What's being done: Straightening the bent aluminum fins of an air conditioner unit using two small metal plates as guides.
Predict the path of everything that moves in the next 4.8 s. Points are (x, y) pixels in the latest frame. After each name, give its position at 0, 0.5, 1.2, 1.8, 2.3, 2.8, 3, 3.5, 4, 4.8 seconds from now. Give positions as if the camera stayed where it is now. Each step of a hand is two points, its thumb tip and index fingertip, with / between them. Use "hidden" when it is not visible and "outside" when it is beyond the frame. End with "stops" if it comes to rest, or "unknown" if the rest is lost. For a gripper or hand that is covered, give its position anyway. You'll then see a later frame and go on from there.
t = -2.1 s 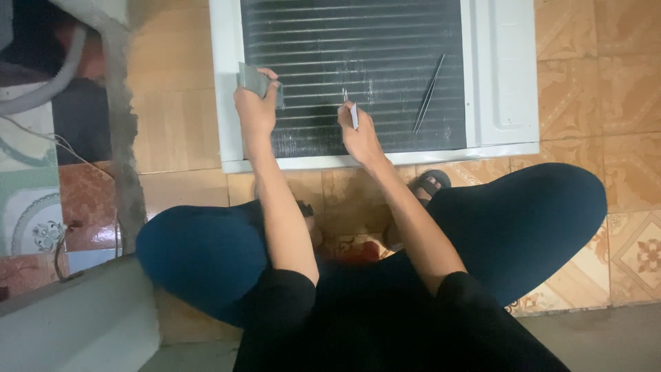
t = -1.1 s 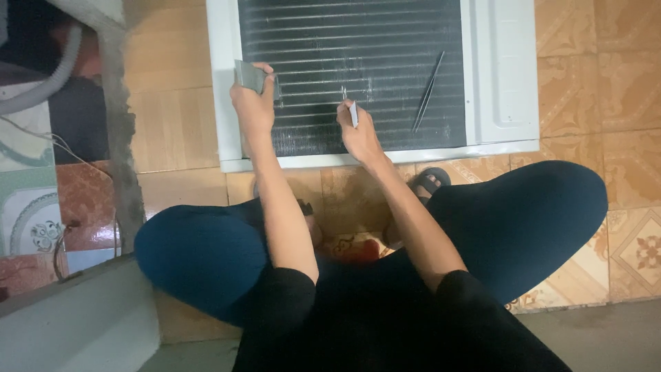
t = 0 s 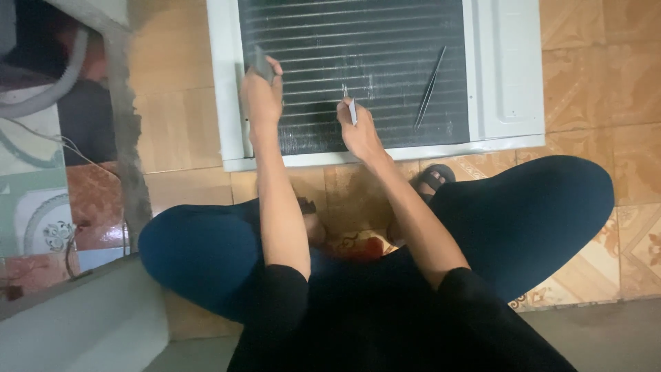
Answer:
gray metal plate: (265, 68) (266, 75) (266, 64) (264, 41) (241, 36) (297, 79) (295, 78) (292, 81) (297, 78) (297, 76)
gray metal plate: (353, 114) (351, 113) (345, 116) (350, 115) (352, 114) (385, 77) (376, 84) (357, 81) (335, 58) (337, 55)
left hand: (274, 81)/(278, 73) (275, 83)/(277, 76) (276, 71)/(278, 66) (271, 50)/(275, 47) (257, 41)/(256, 33) (309, 85)/(311, 80) (308, 84)/(310, 79) (307, 86)/(307, 80) (307, 88)/(308, 77) (308, 84)/(309, 74)
right hand: (344, 108)/(337, 114) (342, 106)/(334, 110) (339, 112)/(334, 115) (341, 109)/(333, 114) (342, 110)/(334, 113) (378, 65)/(370, 71) (368, 73)/(360, 81) (350, 67)/(341, 74) (326, 57)/(321, 66) (328, 54)/(322, 60)

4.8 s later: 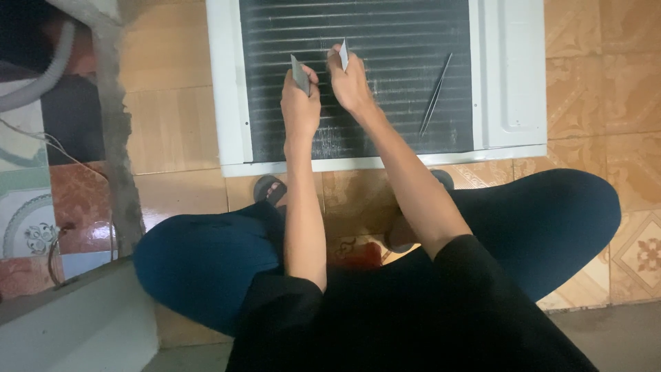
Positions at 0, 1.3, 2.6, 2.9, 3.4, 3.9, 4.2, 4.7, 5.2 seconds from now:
gray metal plate: (303, 80) (297, 65) (350, 122) stops
gray metal plate: (343, 59) (462, 50) (418, 97) (414, 108) (410, 110) (427, 105) (423, 109) (420, 112) (422, 129)
left hand: (313, 88)/(315, 78) (310, 67)/(310, 61) (361, 124)/(360, 119) (358, 120)/(358, 116) stops
right hand: (334, 58)/(327, 64) (474, 25)/(453, 35) (411, 97)/(403, 101) (408, 109)/(399, 116) (401, 111)/(393, 120) (416, 107)/(404, 113) (418, 112)/(406, 114) (411, 114)/(401, 120) (414, 130)/(403, 137)

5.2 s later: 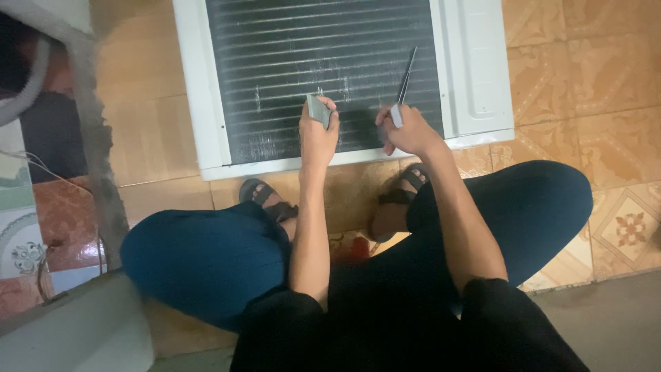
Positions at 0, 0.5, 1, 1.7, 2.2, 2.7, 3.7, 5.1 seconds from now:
gray metal plate: (321, 114) (323, 115) (323, 115) (314, 114) (315, 116) (316, 115) (322, 118) (307, 112)
gray metal plate: (393, 121) (403, 121) (398, 127) (393, 117) (368, 120) (367, 118) (365, 116) (386, 76)
left hand: (334, 115)/(333, 109) (335, 115)/(334, 110) (334, 114)/(334, 109) (326, 118)/(326, 111) (328, 119)/(328, 113) (329, 122)/(327, 113) (330, 119)/(328, 114) (325, 112)/(319, 108)
right hand: (386, 122)/(377, 129) (395, 121)/(384, 127) (388, 128)/(379, 134) (385, 111)/(372, 112) (358, 119)/(348, 120) (358, 117)/(348, 120) (354, 118)/(345, 120) (378, 76)/(372, 73)

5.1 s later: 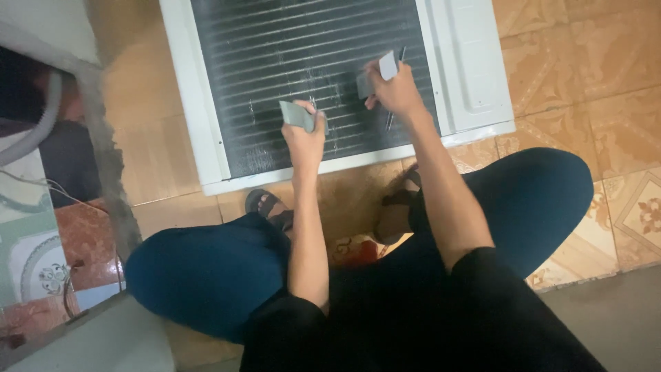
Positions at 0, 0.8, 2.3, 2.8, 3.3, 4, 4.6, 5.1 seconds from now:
gray metal plate: (303, 118) (303, 119) (310, 99) (278, 98) (291, 103) (290, 98) (289, 101) (286, 102)
gray metal plate: (379, 74) (365, 72) (376, 87) (359, 89) (355, 80) (350, 81) (351, 93) (333, 87)
left hand: (320, 116)/(314, 113) (321, 117)/(314, 113) (320, 95)/(317, 92) (297, 97)/(291, 91) (307, 105)/(302, 98) (308, 100)/(302, 95) stops
right hand: (371, 75)/(365, 73) (364, 79)/(355, 84) (367, 92)/(362, 93) (359, 93)/(345, 86) (353, 83)/(343, 85) (340, 88)/(341, 101) (342, 103)/(341, 112) (320, 93)/(320, 103)

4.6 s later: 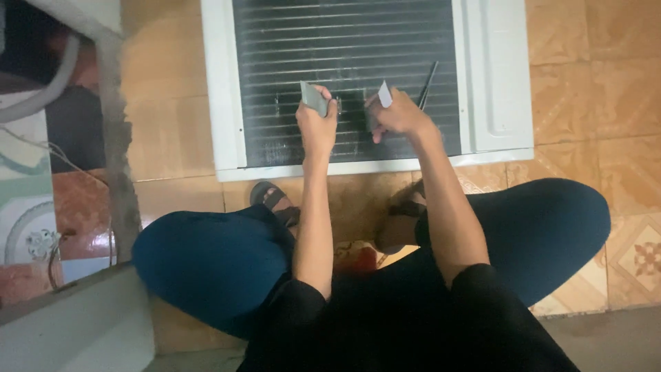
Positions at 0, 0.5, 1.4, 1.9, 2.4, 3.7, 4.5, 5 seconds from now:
gray metal plate: (380, 102) (364, 93) (365, 94) (366, 95) (356, 89) (368, 102) (367, 103) (377, 101)
right hand: (371, 110)/(367, 120) (351, 98)/(348, 107) (356, 98)/(350, 96) (359, 97)/(352, 94) (352, 92)/(346, 102) (357, 98)/(352, 104) (361, 98)/(351, 89) (372, 95)/(360, 88)

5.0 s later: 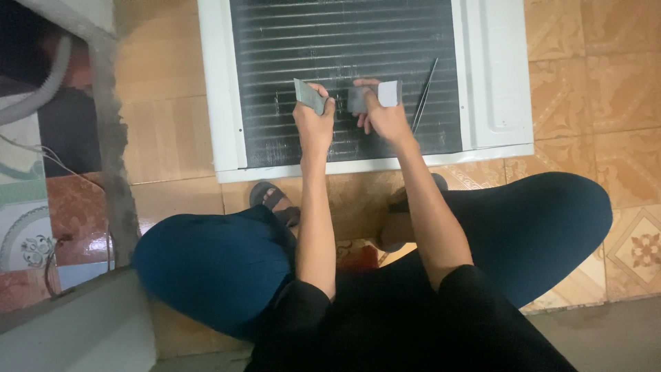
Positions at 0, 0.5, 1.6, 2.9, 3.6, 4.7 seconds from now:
gray metal plate: (314, 99) (312, 99) (313, 98) (298, 63) (228, 21) outside
gray metal plate: (374, 97) (367, 98) (376, 92) (388, 90) (383, 89) (382, 90)
left hand: (330, 99)/(326, 95) (330, 98)/(326, 95) (331, 100)/(327, 96) (314, 68)/(312, 59) (244, 24)/(240, 17) (248, 16)/(251, 7)
right hand: (369, 91)/(356, 84) (359, 92)/(348, 88) (368, 91)/(360, 91) (381, 89)/(374, 87) (377, 86)/(369, 90) (377, 88)/(368, 91)

